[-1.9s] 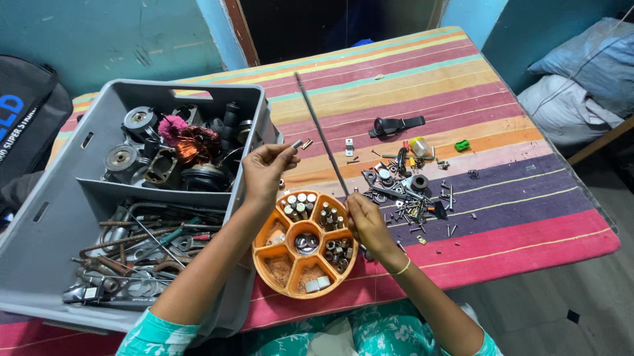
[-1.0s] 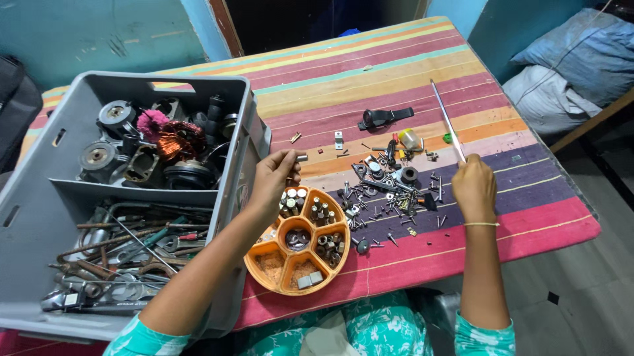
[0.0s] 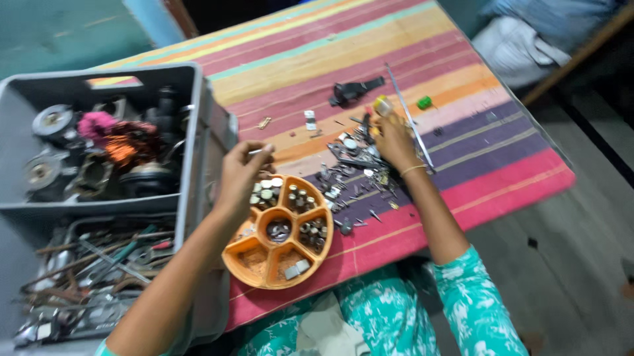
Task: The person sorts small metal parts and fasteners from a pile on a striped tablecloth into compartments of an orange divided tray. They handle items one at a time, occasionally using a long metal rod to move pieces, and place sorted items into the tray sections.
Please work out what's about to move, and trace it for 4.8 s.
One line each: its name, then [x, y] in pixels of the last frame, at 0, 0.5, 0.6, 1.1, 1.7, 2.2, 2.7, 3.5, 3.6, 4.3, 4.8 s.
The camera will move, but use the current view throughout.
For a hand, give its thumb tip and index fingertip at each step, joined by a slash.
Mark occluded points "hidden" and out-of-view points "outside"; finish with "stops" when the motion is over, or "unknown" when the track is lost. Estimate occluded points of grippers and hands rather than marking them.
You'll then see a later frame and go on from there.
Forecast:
pale grey cloth rag: [327, 328] [327, 328] [327, 328] [327, 328] [327, 328] [327, 328] [327, 328] [327, 328] outside outside outside
handful of small screws: hidden hidden hidden hidden hidden hidden hidden [246, 269] [244, 269] [222, 283] [231, 300]
left hand: [269, 148]/[269, 148] [236, 168]/[238, 170] [239, 168]/[245, 163] [292, 167]/[299, 173] [337, 195]/[344, 187] [382, 201]/[384, 193] [351, 206]/[356, 198] [227, 267]/[241, 245] [225, 266]/[238, 244] [209, 270]/[216, 264] [222, 285]/[232, 280]
right hand: [378, 134]/[375, 121] [345, 266]/[338, 251] [343, 267]/[334, 250] [388, 238]/[387, 226] [427, 194]/[425, 185] [413, 193]/[419, 176] [410, 186]/[415, 184] [286, 248]/[284, 239] [261, 264]/[257, 246] outside outside/[333, 353]

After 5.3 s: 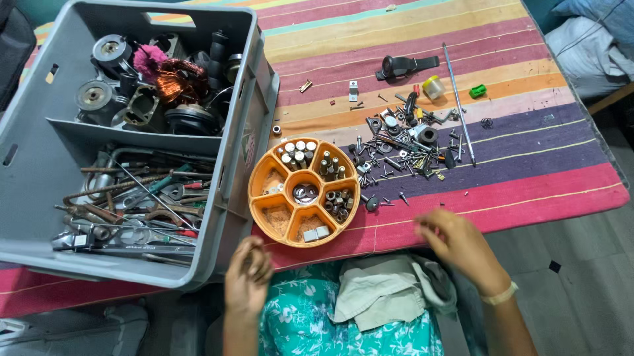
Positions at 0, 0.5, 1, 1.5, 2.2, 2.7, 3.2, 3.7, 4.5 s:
orange divided tray: [304, 192] [303, 195] [323, 195] [337, 198] [323, 178] stops
handful of small screws: [251, 265] hidden hidden hidden [337, 164] [349, 176] hidden hidden [379, 192]
left hand: [245, 244]/[259, 245] [317, 242]/[306, 237] [349, 252]/[344, 250] [372, 218]/[354, 216] [338, 139]/[347, 156] [347, 150]/[359, 156] [368, 267]/[363, 243] [371, 213]/[379, 224] [377, 165]/[384, 181]
right hand: [419, 233]/[420, 223] [414, 176]/[415, 171] [416, 164]/[417, 159] [435, 163]/[435, 160] [448, 156]/[440, 154] [384, 151]/[351, 149] [403, 193]/[395, 188] [365, 163]/[359, 162] [409, 172]/[418, 160]

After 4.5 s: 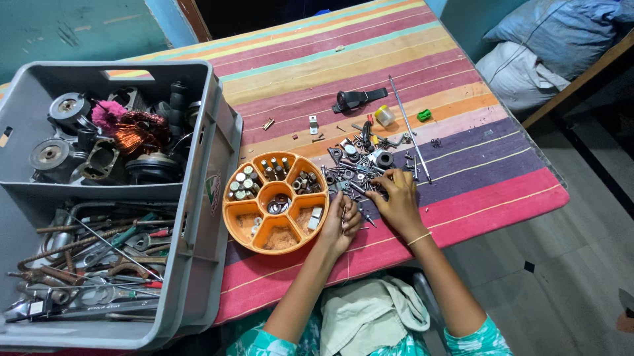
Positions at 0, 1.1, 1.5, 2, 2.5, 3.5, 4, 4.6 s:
left hand: [338, 192]/[347, 207] [338, 188]/[345, 198] [329, 185]/[351, 180] [328, 185]/[351, 177] [330, 186]/[352, 179] [336, 188]/[344, 198] [336, 188]/[346, 191] [365, 205]/[360, 217]
right hand: [368, 195]/[374, 183] [388, 189]/[382, 182] [379, 199]/[379, 190] [368, 189]/[371, 182] [371, 182]/[372, 174] [390, 191]/[393, 184] [417, 163]/[409, 160] [382, 181]/[385, 180]

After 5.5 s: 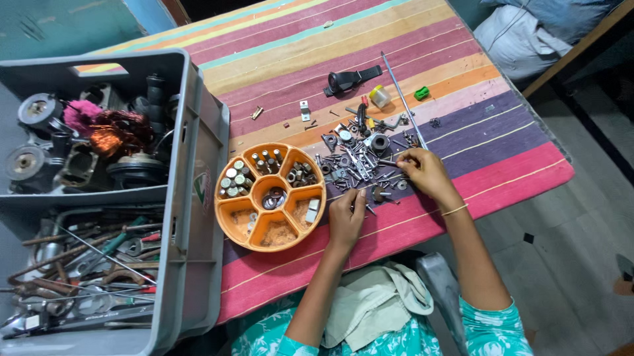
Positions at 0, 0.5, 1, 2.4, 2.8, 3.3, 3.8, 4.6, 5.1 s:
left hand: [363, 191]/[362, 201] [364, 191]/[364, 200] [364, 206]/[359, 211] [358, 205]/[353, 199] [339, 203]/[346, 209] [348, 205]/[342, 182] [348, 205]/[347, 198] [349, 197]/[346, 184] [346, 203]/[344, 204]
right hand: [395, 165]/[395, 162] [397, 160]/[395, 159] [404, 188]/[405, 184] [426, 171]/[422, 180] [405, 171]/[407, 170] [365, 181]/[365, 178] [361, 183]/[362, 180] [373, 172]/[372, 173] [351, 181]/[354, 179]

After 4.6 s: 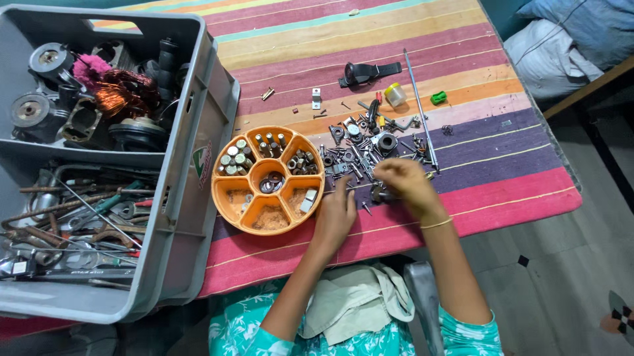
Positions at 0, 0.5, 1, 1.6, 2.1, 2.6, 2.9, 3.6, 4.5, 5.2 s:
handful of small screws: hidden hidden hidden hidden [345, 216] [316, 219] [300, 221] [253, 226] [268, 225] [268, 225]
few dark bolts: hidden hidden [412, 184] [419, 199] [428, 191] [437, 182] [403, 198] hidden hidden hidden
left hand: [350, 196]/[349, 182] [345, 201]/[344, 202] [346, 192]/[346, 185] [354, 184]/[347, 186] [352, 198]/[354, 209] [340, 199]/[331, 186] [351, 196]/[341, 194] [229, 219]/[244, 228] [301, 217]/[306, 213] [388, 165]/[379, 132]
right hand: [378, 174]/[377, 175] [354, 180]/[357, 178] [404, 161]/[405, 176] [424, 189]/[414, 191] [396, 190]/[397, 188] [442, 167]/[429, 178] [403, 166]/[402, 185] [278, 175]/[290, 200] [337, 183]/[342, 182] [394, 173]/[399, 164]

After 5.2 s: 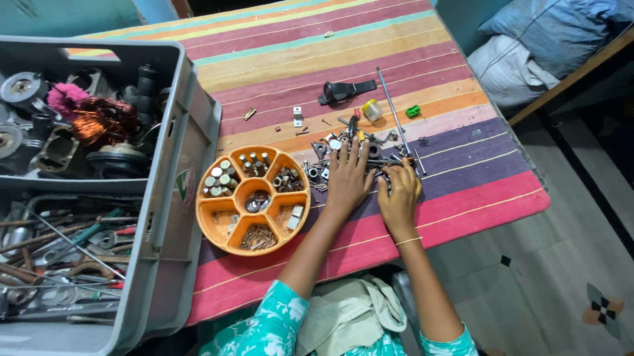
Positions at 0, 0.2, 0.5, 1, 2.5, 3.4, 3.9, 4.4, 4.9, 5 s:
left hand: [374, 171]/[364, 140] [371, 180]/[357, 156] [364, 215]/[357, 189] [343, 205]/[352, 194] [346, 213]/[342, 207] [358, 217]/[349, 208] [363, 219]/[362, 214] [355, 215]/[347, 230] [350, 213]/[346, 218] [349, 212]/[346, 215]
right hand: [381, 179]/[384, 169] [378, 181]/[383, 171] [377, 184]/[380, 176] [374, 198]/[373, 193] [406, 191]/[396, 192] [363, 226]/[368, 217] [370, 211]/[364, 206] [319, 169]/[321, 165] [355, 199]/[355, 193] [362, 197]/[362, 193]

